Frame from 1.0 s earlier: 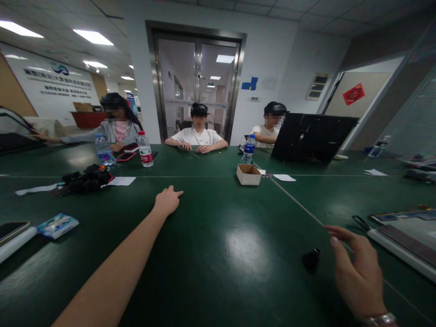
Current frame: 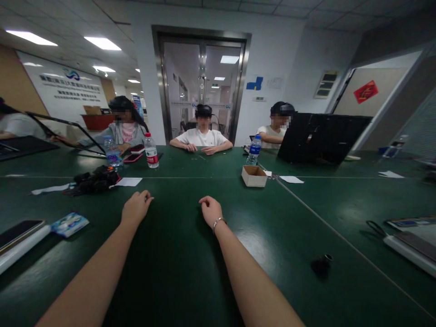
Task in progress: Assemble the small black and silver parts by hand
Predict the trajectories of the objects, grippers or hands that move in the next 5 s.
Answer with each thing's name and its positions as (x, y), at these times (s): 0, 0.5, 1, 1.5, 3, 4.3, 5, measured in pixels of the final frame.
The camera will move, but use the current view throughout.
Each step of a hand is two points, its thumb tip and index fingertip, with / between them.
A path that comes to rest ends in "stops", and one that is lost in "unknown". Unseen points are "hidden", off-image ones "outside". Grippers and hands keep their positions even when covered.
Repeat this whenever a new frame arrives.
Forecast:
small silver metal insert: (148, 198) (206, 196) hidden hidden hidden hidden hidden
left hand: (153, 198)/(151, 199) (203, 192)/(205, 192) (203, 192)/(208, 190) (208, 193)/(208, 188) (204, 193)/(202, 190) stops
right hand: (204, 204)/(199, 204) (207, 199)/(206, 196) (205, 193)/(207, 193) (207, 192)/(208, 191) (207, 196)/(210, 190) (209, 193)/(210, 189) (211, 190)/(210, 190)

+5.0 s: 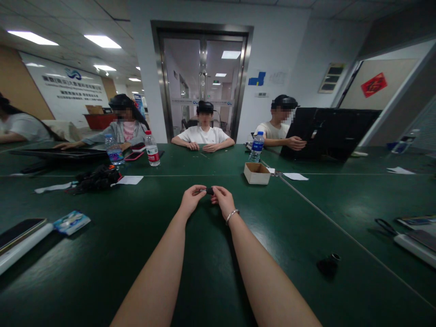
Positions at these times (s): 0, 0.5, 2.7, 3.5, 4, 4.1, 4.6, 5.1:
left hand: (207, 193)/(206, 188) (208, 193)/(207, 189) (186, 269)/(194, 254) (203, 192)/(203, 191) stops

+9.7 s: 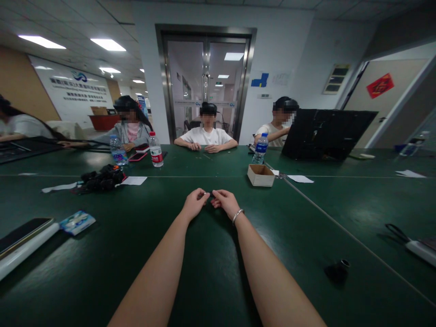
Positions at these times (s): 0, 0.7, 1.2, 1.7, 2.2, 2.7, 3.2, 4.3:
left hand: (209, 194)/(207, 197) (207, 191)/(208, 198) (208, 191)/(208, 196) (208, 191)/(208, 197) (208, 191)/(208, 198) (206, 191)/(208, 199) (196, 182)/(206, 184) unknown
right hand: (211, 192)/(212, 194) (212, 193)/(212, 192) (213, 193)/(213, 191) (213, 194)/(213, 191) (213, 194)/(213, 191) (213, 194)/(212, 191) (208, 191)/(207, 194) (311, 265)/(299, 247)

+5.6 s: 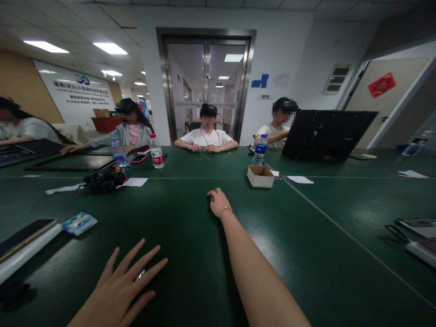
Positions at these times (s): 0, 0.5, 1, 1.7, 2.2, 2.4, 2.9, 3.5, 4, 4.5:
small black plastic housing: (133, 280) (86, 279) (28, 277) stops
small silver metal insert: (141, 274) (92, 273) (31, 271) stops
right hand: (212, 199)/(207, 196) (213, 199)/(207, 197) (213, 199)/(216, 188) (212, 200)/(212, 191) (210, 199)/(208, 192) (209, 200)/(208, 195) (208, 198)/(208, 193) (211, 193)/(211, 189) stops

